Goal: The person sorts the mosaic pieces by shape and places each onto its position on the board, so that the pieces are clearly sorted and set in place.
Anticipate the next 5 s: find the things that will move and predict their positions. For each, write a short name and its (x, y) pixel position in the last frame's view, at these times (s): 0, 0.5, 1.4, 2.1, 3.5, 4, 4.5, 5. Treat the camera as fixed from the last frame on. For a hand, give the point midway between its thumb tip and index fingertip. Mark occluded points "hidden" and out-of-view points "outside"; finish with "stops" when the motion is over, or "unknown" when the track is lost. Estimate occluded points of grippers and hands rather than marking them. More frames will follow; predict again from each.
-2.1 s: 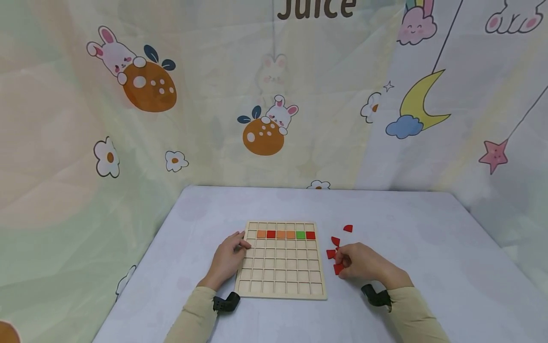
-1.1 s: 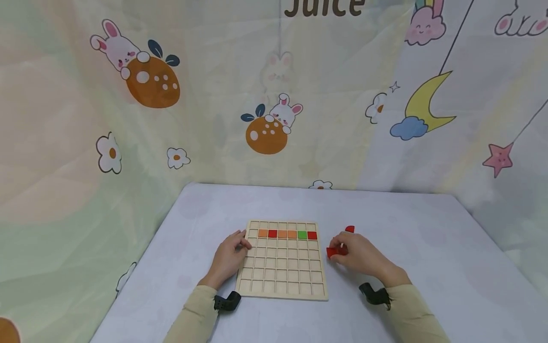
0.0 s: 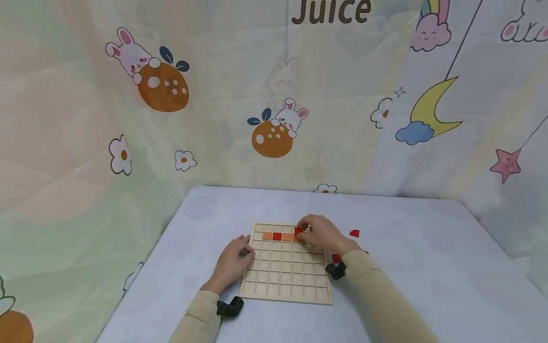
red square tile: (298, 231) (289, 229) (269, 231) (261, 233) stops
right hand: (299, 234) (290, 232) (270, 233) (262, 236) (258, 237) (264, 235) (278, 233) (305, 234)

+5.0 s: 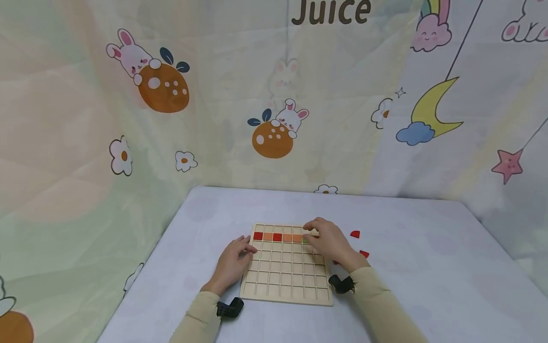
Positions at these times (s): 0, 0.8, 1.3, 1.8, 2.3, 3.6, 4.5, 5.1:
red quarter-circle tile: (355, 234) hidden hidden (355, 233) (355, 233) (347, 232) (327, 238) (321, 242)
right hand: (305, 234) (338, 228) (355, 228) (361, 235) (360, 235) (351, 234) (331, 240) (324, 244)

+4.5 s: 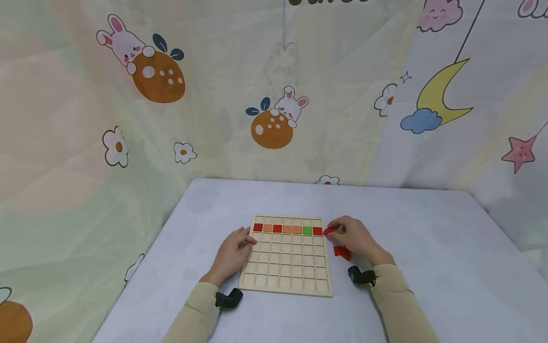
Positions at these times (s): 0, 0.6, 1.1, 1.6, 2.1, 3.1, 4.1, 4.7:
red quarter-circle tile: (328, 231) (322, 234) (319, 238) stops
right hand: (331, 233) (325, 237) (322, 239) (321, 241) (321, 241) (329, 238) (349, 236) (342, 238)

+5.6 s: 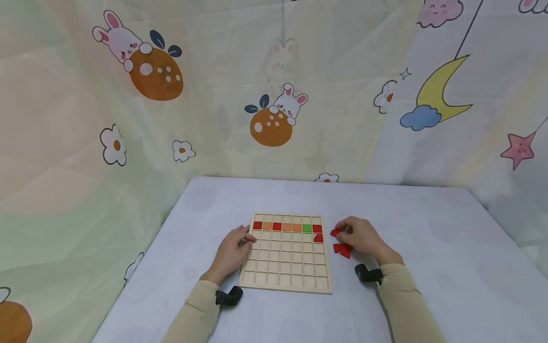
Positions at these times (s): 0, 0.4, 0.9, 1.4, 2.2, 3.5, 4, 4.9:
red quarter-circle tile: (335, 232) (330, 230) (321, 231) (313, 233) (308, 237) stops
right hand: (340, 233) (335, 232) (324, 234) (315, 237) (311, 239) (338, 225) (357, 228) (369, 245)

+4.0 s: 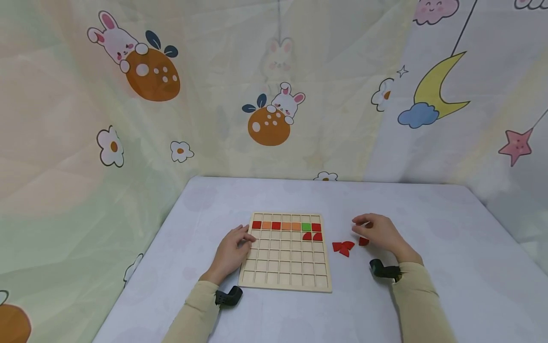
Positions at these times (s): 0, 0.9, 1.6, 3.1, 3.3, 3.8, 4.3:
red quarter-circle tile: (364, 241) (363, 240) (350, 231) (341, 230) (341, 230) (334, 228) (320, 228)
right hand: (356, 227) (368, 243) (354, 232) (345, 234) (346, 234) (340, 230) (326, 231)

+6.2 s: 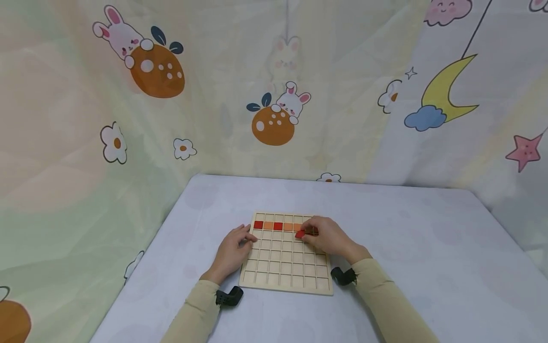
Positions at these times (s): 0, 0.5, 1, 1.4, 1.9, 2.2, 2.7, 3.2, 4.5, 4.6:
red quarter-circle tile: (339, 249) (339, 249) (339, 249) (339, 249) (339, 249) (339, 249) (339, 249) (340, 249) (336, 237) (337, 237)
right hand: (303, 237) (302, 238) (303, 238) (311, 235) (333, 230) (341, 235) (346, 246) (342, 252) (339, 239) (341, 238)

